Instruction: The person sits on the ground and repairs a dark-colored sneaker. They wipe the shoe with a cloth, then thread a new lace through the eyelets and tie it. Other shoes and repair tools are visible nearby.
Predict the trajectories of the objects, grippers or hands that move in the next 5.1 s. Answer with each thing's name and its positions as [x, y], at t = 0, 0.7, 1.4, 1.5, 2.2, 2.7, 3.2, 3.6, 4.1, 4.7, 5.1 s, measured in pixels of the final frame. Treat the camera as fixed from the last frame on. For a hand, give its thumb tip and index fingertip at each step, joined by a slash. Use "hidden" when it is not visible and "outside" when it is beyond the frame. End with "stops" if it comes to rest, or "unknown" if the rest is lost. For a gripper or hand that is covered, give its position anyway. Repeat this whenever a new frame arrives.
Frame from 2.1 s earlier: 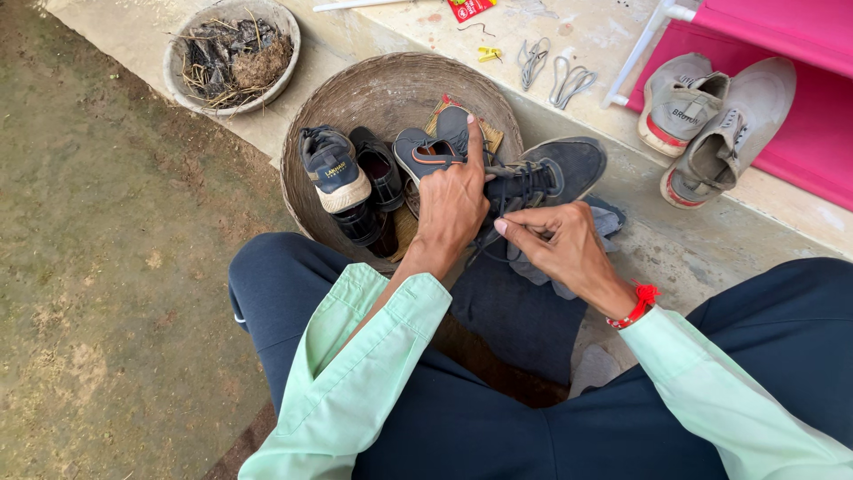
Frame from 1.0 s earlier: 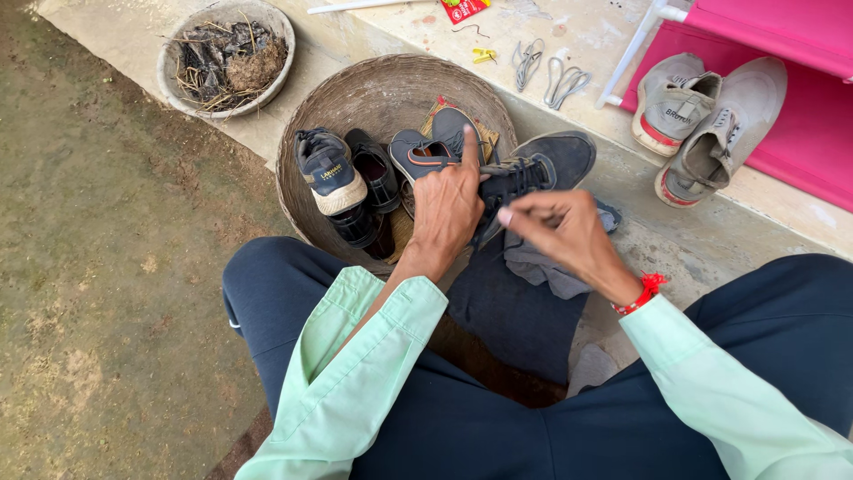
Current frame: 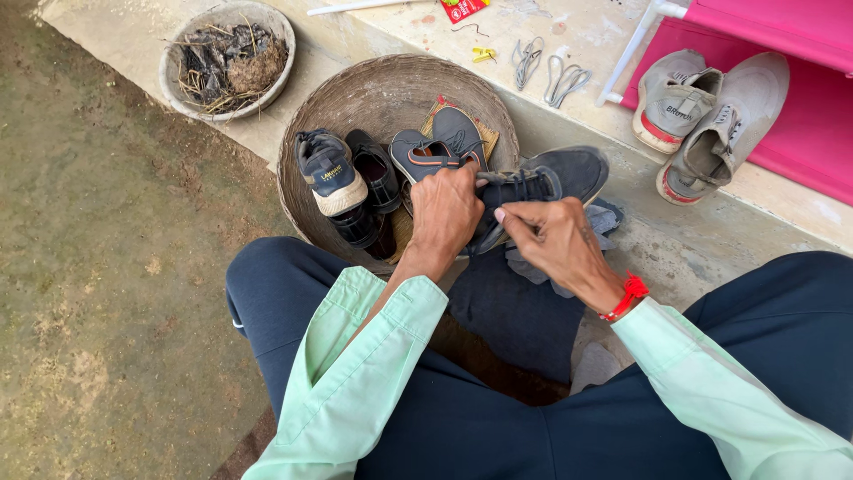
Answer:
dark navy sneaker: [536, 184] [539, 165] [520, 145] [510, 148] [528, 199] [540, 244] [532, 178] [530, 164] [534, 154] [539, 163] [527, 161]
dark shoelace: [512, 191] [529, 178] [533, 178] [557, 189] [640, 140] [549, 224] [526, 188] [533, 171] stops
left hand: [474, 185]/[471, 182] [472, 188]/[502, 143] [457, 162]/[470, 138] [452, 168]/[465, 141] [492, 196]/[491, 189] [503, 229]/[508, 219] [482, 194]/[488, 180] [470, 184]/[484, 155] [469, 180]/[481, 144] [471, 185]/[484, 159] [464, 186]/[471, 166]
right hand: [505, 217]/[502, 214] [535, 193]/[537, 187] [536, 211]/[541, 220] [566, 187]/[566, 210] [683, 117]/[674, 150] [579, 173]/[572, 125] [530, 209]/[540, 212] [539, 191]/[536, 194] [537, 193]/[543, 193] [579, 160]/[559, 176] [525, 195]/[531, 196]

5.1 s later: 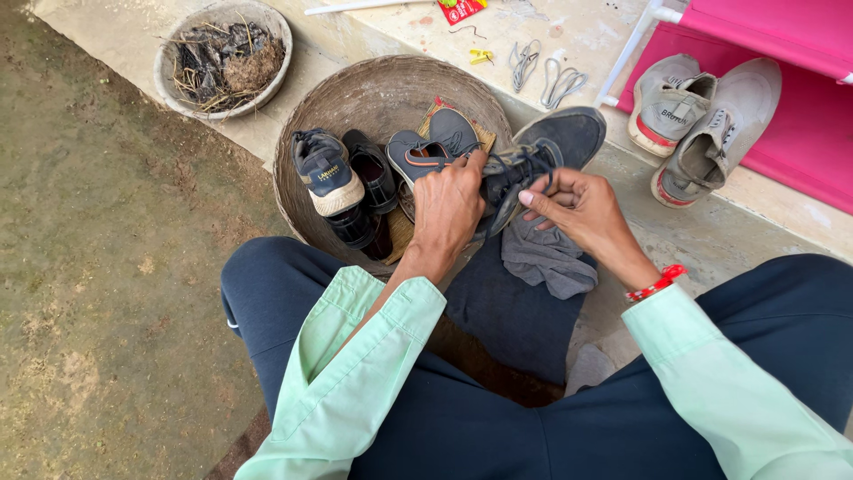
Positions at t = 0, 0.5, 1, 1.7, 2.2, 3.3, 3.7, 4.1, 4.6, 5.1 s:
dark navy sneaker: [530, 163] [530, 163] [517, 169] [498, 165] [508, 169] [521, 172] [521, 175] [524, 175] [495, 157] [510, 224]
dark shoelace: [536, 167] [539, 170] [523, 176] [510, 173] [511, 187] [520, 177] [518, 199] [515, 188] [500, 197] [534, 228]
left hand: [468, 186]/[475, 166] [464, 187]/[477, 164] [459, 189]/[466, 168] [442, 176]/[448, 164] [447, 180]/[455, 166] [459, 184]/[472, 162] [457, 183]/[470, 161] [461, 185]/[472, 167] [437, 171]/[445, 152] [465, 209]/[479, 195]
right hand: [529, 196]/[534, 197] [567, 191]/[569, 184] [531, 203]/[534, 184] [512, 248]/[523, 212] [514, 252]/[515, 250] [513, 239]/[529, 229] [524, 278]/[526, 275] [506, 231]/[525, 234] [514, 327]/[524, 323] [620, 148]/[606, 162]

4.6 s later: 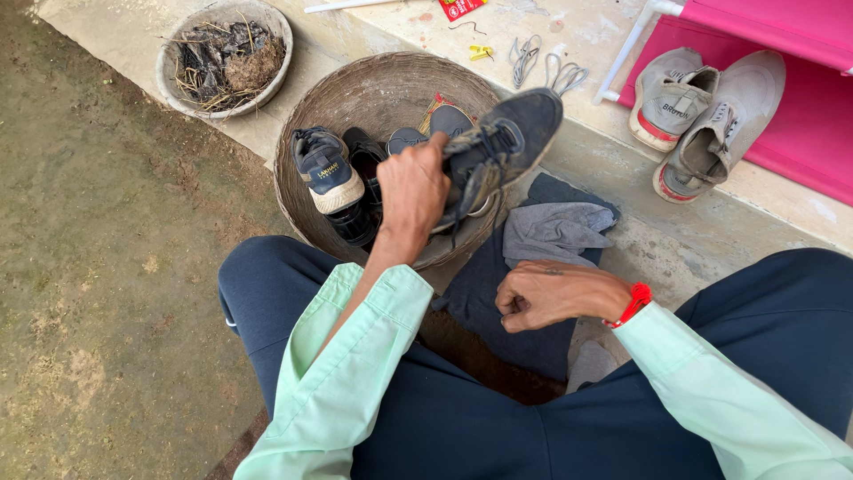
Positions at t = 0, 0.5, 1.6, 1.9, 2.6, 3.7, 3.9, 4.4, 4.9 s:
dark navy sneaker: [490, 153] [507, 220] [529, 179] [531, 178] [527, 176] [526, 176] [529, 178] [510, 167] [528, 176]
dark shoelace: [496, 193] [529, 225] [521, 179] [520, 181] [519, 182] [515, 176] [520, 181] [509, 172] [517, 180]
left hand: [432, 169]/[440, 149] [461, 206]/[475, 192] [473, 191]/[481, 176] [469, 182]/[478, 166] [470, 186]/[474, 173] [471, 190]/[473, 175] [473, 188]/[478, 176] [452, 177]/[456, 163] [467, 186]/[471, 171]
right hand: [511, 324]/[521, 319] [614, 143]/[599, 157] [523, 189]/[532, 182] [522, 195]/[525, 188] [517, 195]/[524, 198] [518, 186]/[522, 187] [521, 188]/[521, 189] [516, 193]/[518, 189] [519, 197]/[518, 197]

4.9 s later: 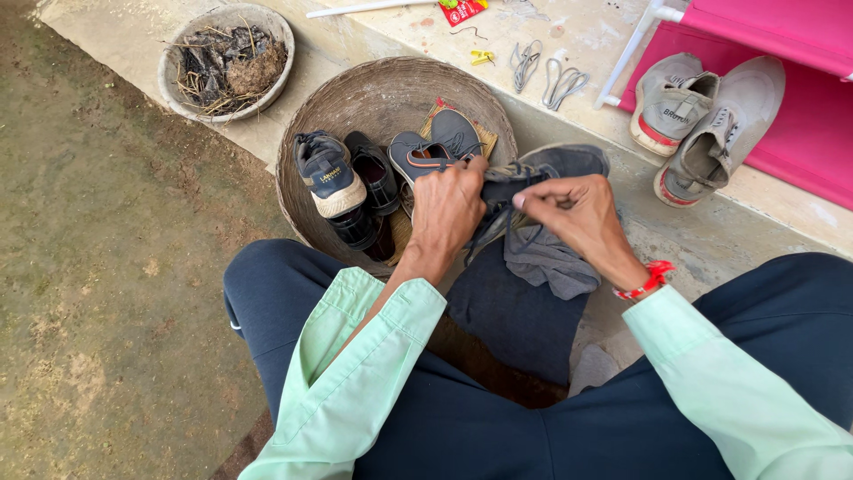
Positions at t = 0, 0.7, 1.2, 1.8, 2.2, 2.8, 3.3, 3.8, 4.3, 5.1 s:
dark navy sneaker: [530, 180] [531, 183] [520, 177] [530, 182] [513, 177] [522, 183] [500, 176] [528, 184] [520, 191] [477, 162]
dark shoelace: [520, 184] [522, 183] [508, 194] [520, 184] [509, 190] [509, 188] [492, 205] [518, 185] [512, 191] [526, 222]
left hand: [470, 190]/[474, 175] [479, 198]/[483, 182] [458, 180]/[463, 167] [471, 191]/[477, 177] [456, 184]/[461, 168] [456, 184]/[463, 168] [440, 177]/[444, 164] [473, 193]/[475, 181] [462, 189]/[466, 173] [425, 167]/[428, 148]
right hand: [522, 202]/[521, 201] [524, 195]/[532, 194] [509, 236]/[508, 236] [520, 193]/[518, 194] [507, 220]/[507, 218] [513, 211]/[510, 209] [502, 255]/[500, 256] [520, 195]/[519, 193] [513, 208]/[510, 208] [549, 189]/[545, 202]

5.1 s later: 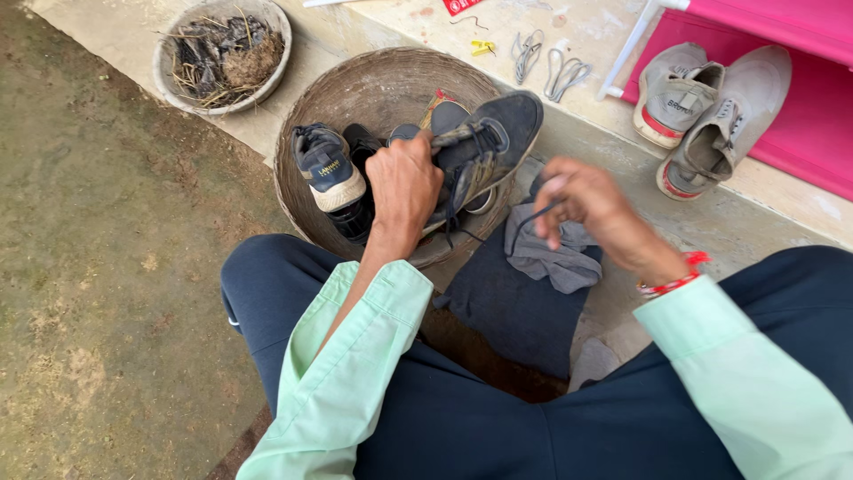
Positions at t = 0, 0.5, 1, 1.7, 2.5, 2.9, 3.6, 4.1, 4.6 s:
dark navy sneaker: [477, 153] [482, 170] [509, 203] [530, 229] [524, 227] [524, 206] [526, 190] stops
dark shoelace: [526, 213] [652, 134] [636, 147] [545, 211] [516, 203] [538, 201] [549, 180] [550, 179] [568, 164]
left hand: [424, 158]/[427, 139] [435, 171]/[438, 165] [459, 191]/[463, 177] [484, 211]/[492, 202] [485, 205]/[490, 197] [480, 194]/[486, 186] [471, 187]/[478, 170] stops
right hand: [550, 179]/[546, 193] outside/[843, 106] [708, 128]/[699, 159] [561, 217]/[579, 209] [528, 200]/[517, 191] [543, 214]/[543, 200] [561, 187]/[561, 186] [571, 178]/[563, 183] [584, 147]/[587, 141]

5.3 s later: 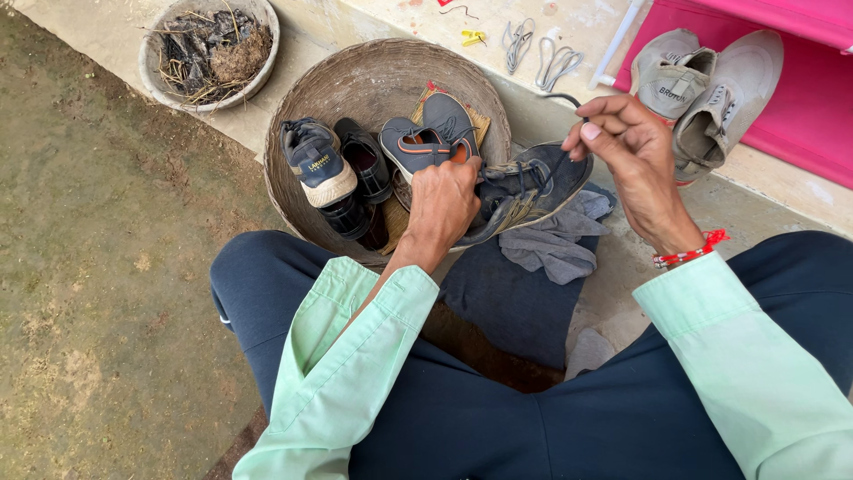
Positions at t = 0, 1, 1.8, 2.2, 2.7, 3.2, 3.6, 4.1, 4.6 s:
dark navy sneaker: [520, 191] [520, 180] [516, 174] [507, 166] [510, 173] [506, 178] [509, 183] stops
dark shoelace: [566, 144] [537, 169] [536, 161] [528, 158] [527, 161] [589, 145] [536, 163] [521, 172] [523, 166]
left hand: [466, 187]/[475, 162] [464, 178]/[466, 167] [461, 176]/[463, 164] [453, 172]/[456, 157] [457, 174]/[464, 145] [452, 178]/[457, 164] [457, 181]/[461, 166] [462, 182]/[467, 166] [462, 183]/[469, 167]
right hand: [587, 128]/[581, 114] [553, 189]/[558, 178] [548, 177]/[547, 168] [542, 185]/[545, 163] [540, 179]/[538, 172] [639, 100]/[627, 131] [575, 150]/[576, 125] [522, 182]/[526, 183] [538, 166]/[530, 171]

